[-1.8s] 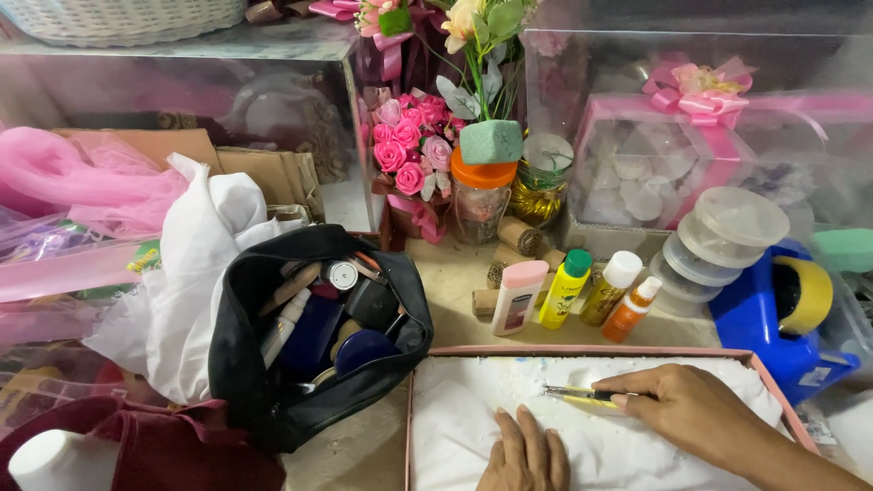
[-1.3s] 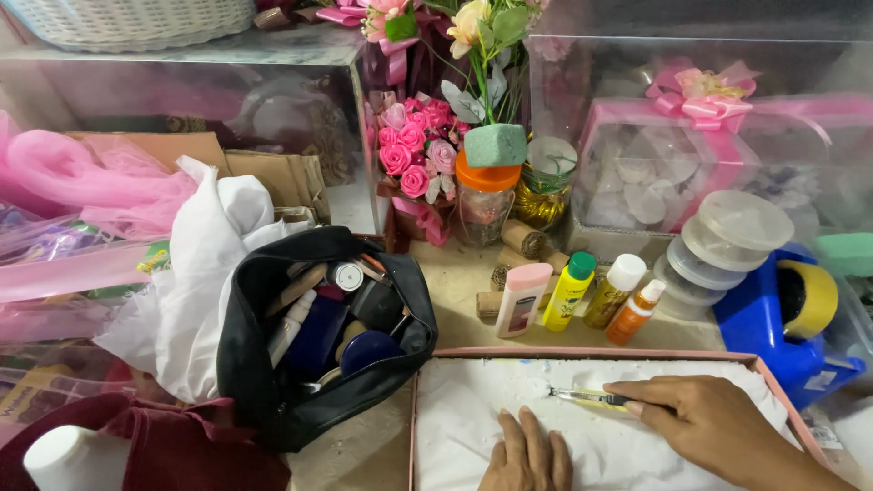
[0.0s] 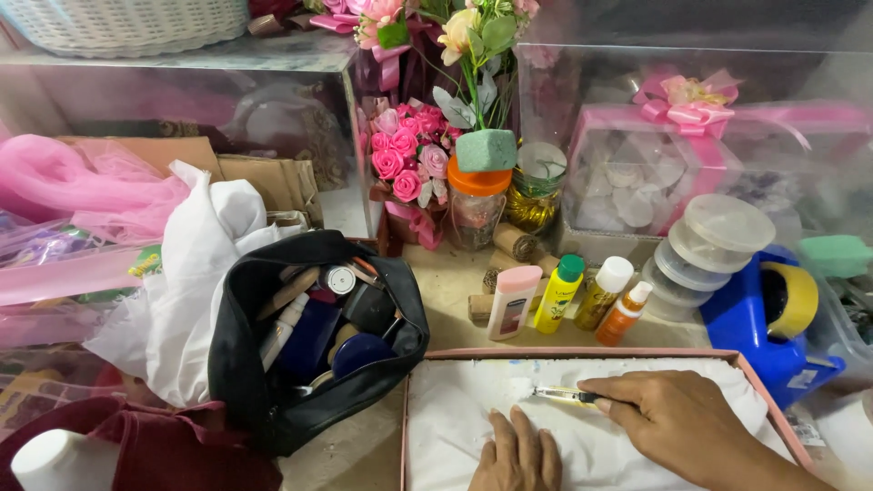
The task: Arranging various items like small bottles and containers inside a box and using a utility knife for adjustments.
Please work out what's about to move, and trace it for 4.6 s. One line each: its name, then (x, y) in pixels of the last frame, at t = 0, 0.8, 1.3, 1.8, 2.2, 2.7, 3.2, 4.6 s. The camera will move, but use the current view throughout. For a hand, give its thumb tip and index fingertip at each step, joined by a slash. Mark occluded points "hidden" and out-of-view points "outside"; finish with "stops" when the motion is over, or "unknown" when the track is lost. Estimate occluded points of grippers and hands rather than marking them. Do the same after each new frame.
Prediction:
yellow and black utility knife: (584, 397) (581, 394) (573, 386) (569, 393) (566, 394) (568, 396) (568, 397) (555, 409)
small white foam chunk: (520, 389) (468, 410) stops
right hand: (606, 405)/(580, 386) (630, 413)/(595, 388) (617, 398)/(582, 377) (596, 402)/(566, 382) (594, 403)/(560, 385) (599, 401)/(562, 385) (596, 400)/(566, 390) (602, 438)/(561, 396)

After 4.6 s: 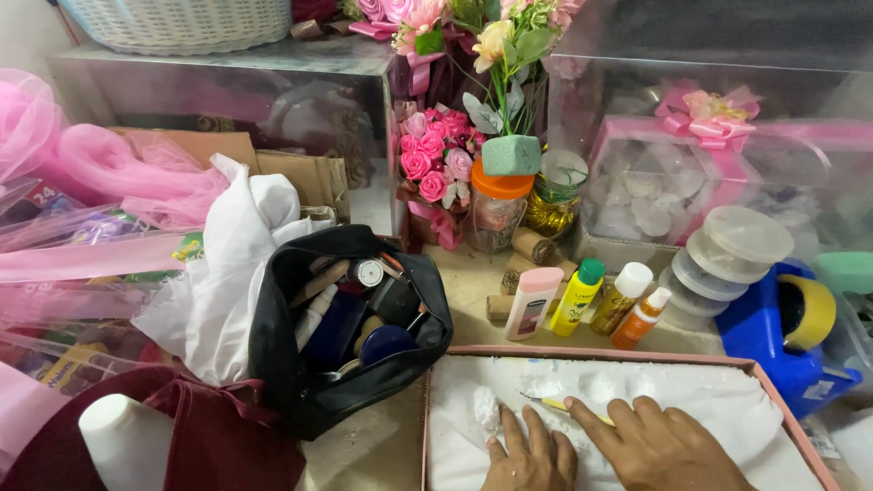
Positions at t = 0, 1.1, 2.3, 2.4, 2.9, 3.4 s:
yellow and black utility knife: (569, 408) (594, 401) (589, 405) stops
left hand: (556, 438)/(549, 436) (530, 437)/(506, 370) (522, 445)/(497, 377) (522, 446)/(498, 376) (520, 400)/(505, 373) (524, 378)/(514, 378)
right hand: (614, 439)/(575, 396) (641, 416)/(605, 394) (614, 415)/(584, 392) (613, 415)/(586, 396) (611, 416)/(577, 399) (622, 412)/(590, 399)

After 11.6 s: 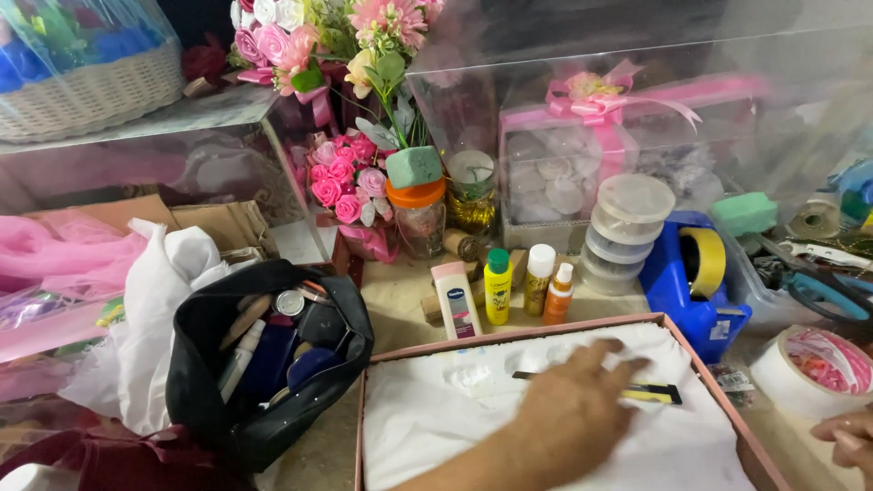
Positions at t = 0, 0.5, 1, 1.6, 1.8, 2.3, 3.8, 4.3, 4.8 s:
yellow and black utility knife: (630, 390) (630, 390) (630, 390) (630, 390) (630, 390) (630, 390) (588, 380) (588, 378) (589, 357)
pink Vaseline lotion bottle: (456, 301) (456, 301) (465, 298) (455, 338) (453, 343) (458, 353) (455, 299) (445, 297) (426, 284)
left hand: (627, 406)/(642, 354) (474, 306)/(425, 285) (485, 290)/(445, 264) (461, 319)/(449, 289) (467, 328)/(453, 297) (470, 351)/(467, 329) (445, 300)/(443, 276) (443, 300)/(435, 270) (427, 282)/(416, 260)
right hand: (825, 443)/(805, 428) (722, 425)/(698, 399) (742, 439)/(736, 423) (743, 442)/(712, 418) (736, 444)/(707, 422) (630, 436)/(599, 409) (619, 379)/(614, 384) (625, 386)/(615, 382) (615, 376)/(612, 370)

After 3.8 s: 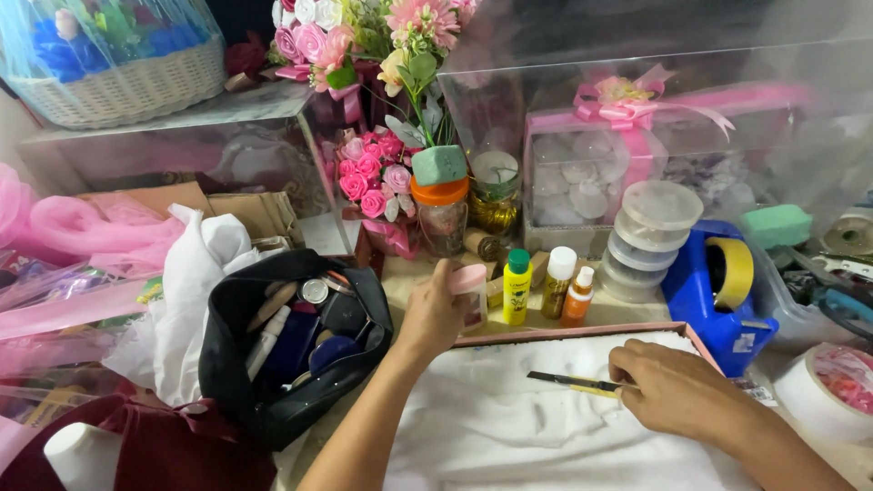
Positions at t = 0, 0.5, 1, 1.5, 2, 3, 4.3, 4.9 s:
yellow and black utility knife: (600, 386) (601, 384) (603, 363) (527, 414) (525, 323) (561, 303) (539, 334) (537, 327)
pink Vaseline lotion bottle: (469, 296) (460, 294) (442, 279) (321, 290) (328, 326) (501, 325) (474, 333) (471, 329)
white lining cloth: (562, 436) (562, 436) (562, 436) (536, 452) (541, 422) (541, 426) (533, 423) (541, 422)
left hand: (459, 299)/(458, 274) (457, 298)/(451, 268) (443, 279)/(433, 257) (362, 291)/(353, 260) (403, 321)/(402, 301) (437, 381)/(433, 355) (446, 379)/(433, 363) (541, 441)/(559, 409)
right hand: (632, 387)/(626, 392) (638, 394)/(628, 390) (628, 384)/(625, 378) (542, 434)/(546, 422) (521, 340)/(535, 336) (532, 321)/(535, 316) (513, 337)/(512, 330) (510, 336)/(506, 333)

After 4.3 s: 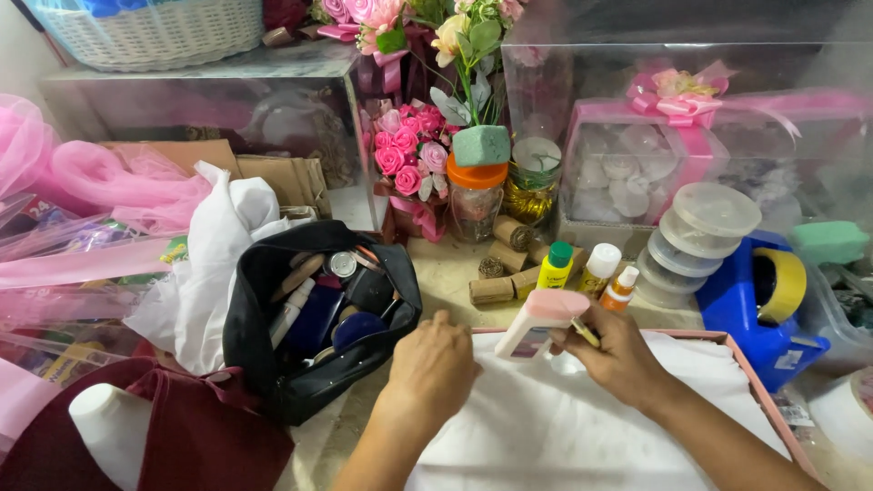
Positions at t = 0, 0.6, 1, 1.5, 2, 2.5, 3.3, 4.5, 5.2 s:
yellow and black utility knife: (584, 330) (584, 323) (558, 339) (557, 338) (579, 325) (737, 347) (714, 340) (623, 351) (617, 362)
pink Vaseline lotion bottle: (540, 325) (536, 322) (521, 337) (526, 334) stops
white lining cloth: (580, 423) (597, 424) (597, 424) (597, 424) (597, 424) (608, 432) (605, 431) (599, 426) (599, 426)
left hand: (476, 367)/(462, 350) (567, 438)/(586, 407) (570, 444)/(587, 408) (507, 328)/(515, 300) (517, 325)/(554, 304) (507, 328)/(535, 297) (502, 328)/(525, 288) (503, 329)/(524, 286) (512, 329)/(524, 288)
right hand: (555, 331)/(553, 324) (553, 330)/(547, 326) (533, 341)/(524, 319) (532, 338)/(540, 340) (554, 330)/(546, 312) (730, 357)/(731, 350) (759, 365)/(748, 355) (610, 358)/(621, 373) (616, 372)/(610, 370)

